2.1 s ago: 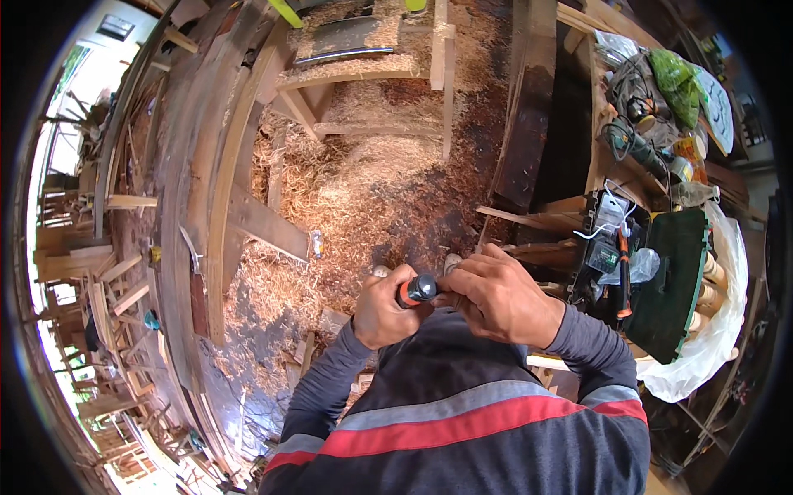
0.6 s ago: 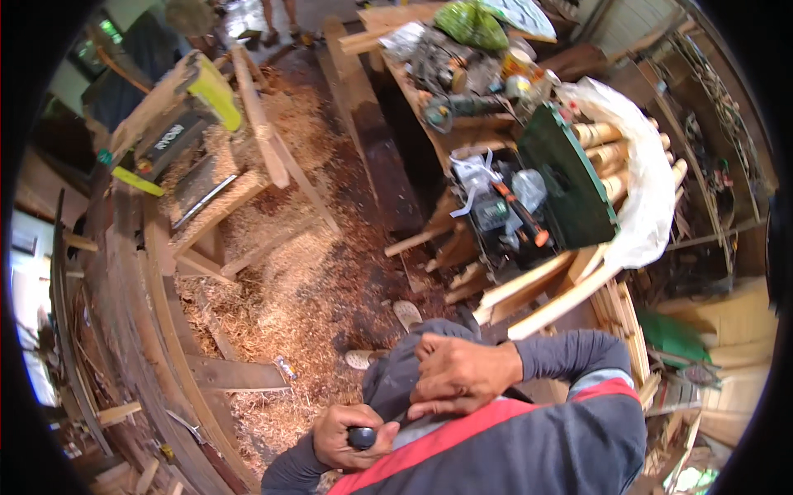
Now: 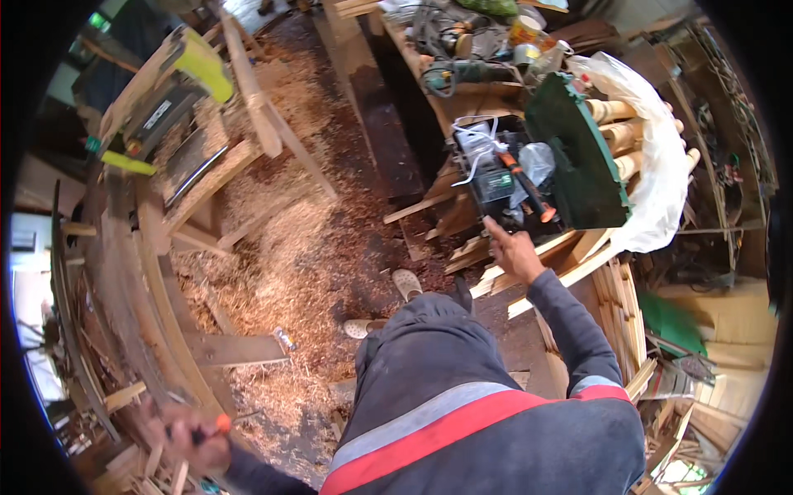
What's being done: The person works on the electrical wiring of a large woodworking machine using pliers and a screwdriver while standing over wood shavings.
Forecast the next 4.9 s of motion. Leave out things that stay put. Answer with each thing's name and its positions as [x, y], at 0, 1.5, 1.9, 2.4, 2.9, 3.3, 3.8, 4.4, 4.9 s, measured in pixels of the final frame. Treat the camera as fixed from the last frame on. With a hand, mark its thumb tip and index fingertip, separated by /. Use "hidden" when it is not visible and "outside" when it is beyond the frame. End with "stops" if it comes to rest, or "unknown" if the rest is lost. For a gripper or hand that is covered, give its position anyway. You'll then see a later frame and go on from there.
orange and black screwdriver: [218, 426] [267, 492] outside outside outside outside outside outside [186, 473]
left hand: [172, 423]/[148, 394] [248, 479]/[249, 482] outside outside outside outside outside outside [225, 487]/[227, 486]
right hand: [494, 245]/[488, 218] [253, 480]/[260, 483] outside outside outside outside outside outside [187, 475]/[192, 477]

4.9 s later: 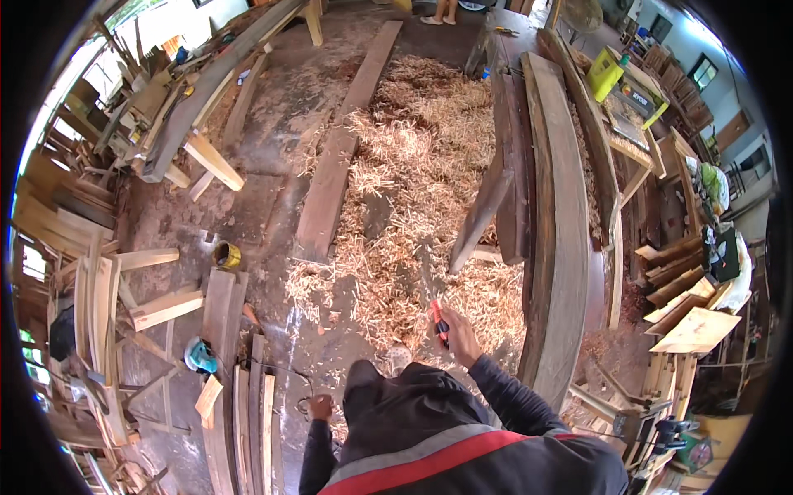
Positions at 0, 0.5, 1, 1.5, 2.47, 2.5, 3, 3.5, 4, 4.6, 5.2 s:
orange and black screwdriver: [435, 309] [450, 191] [455, 126] [457, 90] [423, 78] [425, 78] [387, 72] [442, 77] [457, 85] [463, 81] [471, 74]
left hand: [330, 391]/[331, 393] [332, 303]/[330, 309] [309, 145]/[307, 152] [331, 116]/[328, 119] [437, 13]/[438, 14] [444, 11]/[445, 13] [491, 20]/[493, 21] [505, 26]/[499, 27] [503, 23]/[506, 21] [498, 20]/[502, 22] [474, 43]/[476, 42]
right hand: [445, 311]/[438, 325] [470, 316]/[476, 321] [425, 213]/[429, 223] [451, 85]/[456, 97] [414, 72]/[410, 79] [418, 72]/[415, 78] [389, 69]/[381, 73] [440, 73]/[438, 77] [453, 82]/[454, 86] [459, 79]/[461, 83] [467, 71]/[469, 75]

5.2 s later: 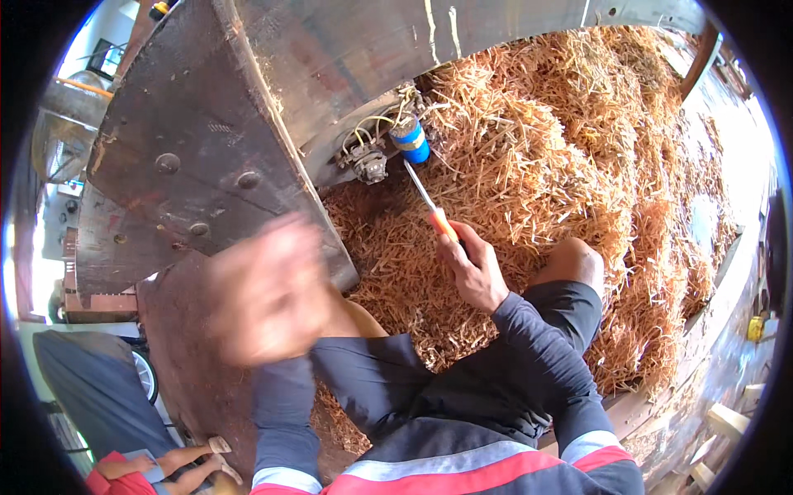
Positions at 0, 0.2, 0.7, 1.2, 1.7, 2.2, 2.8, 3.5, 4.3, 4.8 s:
orange and black screwdriver: [437, 219] [418, 186] [419, 173] [426, 169] [416, 159] [417, 162] [411, 158] [411, 167] stops
left hand: [293, 239]/[283, 226] [373, 154]/[369, 137] [367, 124]/[365, 111] [367, 128]/[369, 120] [365, 131]/[368, 118] [366, 128]/[368, 117] [368, 125]/[369, 115] [368, 124]/[369, 112] [356, 128]/[354, 104] [359, 256]/[360, 243]
right hand: [442, 238]/[437, 227] [425, 206]/[418, 201] [424, 187]/[416, 194] [447, 174]/[421, 182] [417, 170]/[423, 190] [424, 179]/[439, 173] [410, 167]/[426, 171] [417, 162]/[405, 171] [420, 170]/[435, 168] [419, 188]/[430, 173]

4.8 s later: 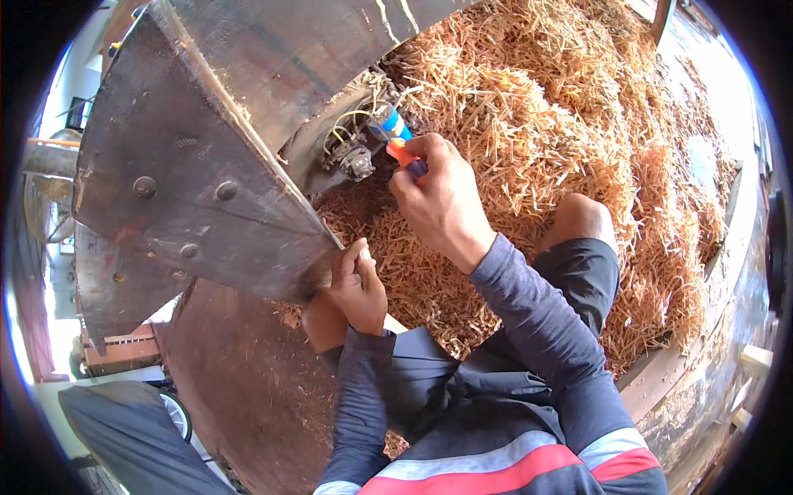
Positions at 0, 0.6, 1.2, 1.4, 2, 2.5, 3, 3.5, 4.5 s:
left hand: [363, 255]/[362, 241] [369, 250]/[367, 239] [368, 249]/[368, 239] [369, 251]/[368, 239] [344, 136]/[333, 122] [340, 120]/[341, 111] [334, 121]/[336, 111] [345, 122]/[346, 108] [344, 118]/[344, 111]
right hand: [406, 172]/[415, 155] [405, 164]/[421, 162] [404, 174]/[411, 150] [404, 174]/[416, 163] [402, 175]/[417, 160] [403, 190]/[413, 153] [401, 188]/[399, 155] [407, 173]/[417, 160] [400, 179]/[413, 158]

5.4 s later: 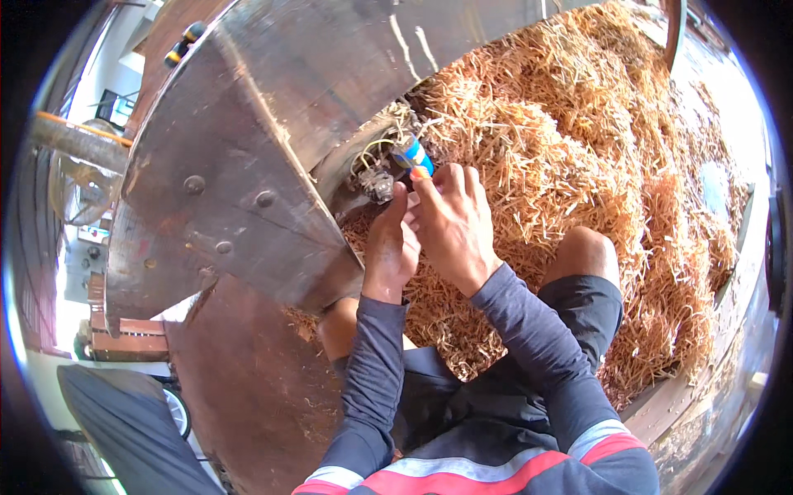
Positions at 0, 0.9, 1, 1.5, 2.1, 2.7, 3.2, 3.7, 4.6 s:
left hand: [396, 186]/[427, 178] [420, 185]/[436, 178] [421, 183]/[440, 182] [422, 181]/[440, 174] [421, 182]/[437, 173] [423, 183]/[439, 172] [418, 184]/[434, 176] stops
right hand: [420, 212]/[424, 179] [446, 220]/[437, 193] [450, 220]/[434, 192] [441, 209]/[445, 191] [436, 213]/[449, 184] [440, 206]/[449, 185] [433, 213]/[455, 189] [446, 231]/[423, 192] [433, 216]/[441, 183]

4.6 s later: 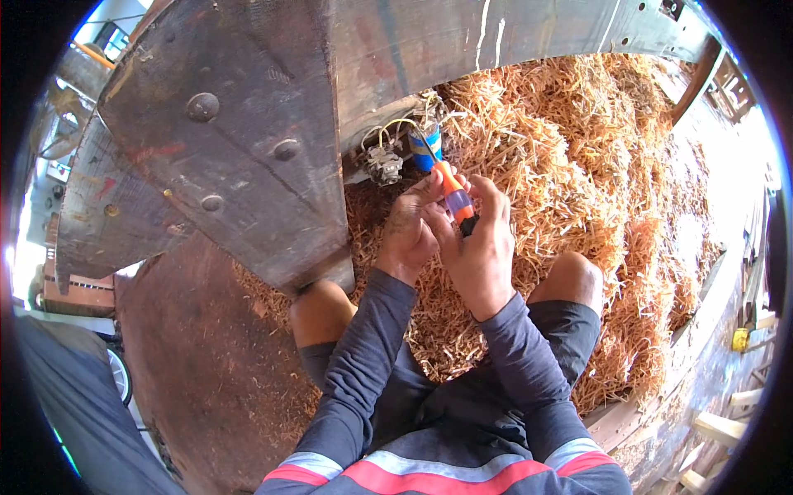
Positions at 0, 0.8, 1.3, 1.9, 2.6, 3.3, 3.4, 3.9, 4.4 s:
orange and black screwdriver: [444, 172] [441, 173] [444, 173] [446, 182] [446, 199] [449, 199] [457, 206] [495, 271] hidden
short yellow wire: [398, 120] [403, 121] [401, 121] [404, 127] [399, 141] [398, 136] [401, 140] [383, 185] hidden
left hand: [432, 170]/[449, 169] [394, 126]/[394, 115] [387, 124]/[390, 117] [387, 132]/[393, 122] [388, 148]/[388, 140] [389, 147]/[390, 137] [390, 153]/[389, 142] [362, 222]/[357, 198] unknown
right hand: [450, 211]/[468, 179] [443, 199]/[462, 189] [445, 205]/[461, 182] [445, 218]/[461, 194] [445, 235]/[468, 209] [446, 240]/[467, 217] [452, 251]/[476, 221] [512, 321]/[545, 287] unknown

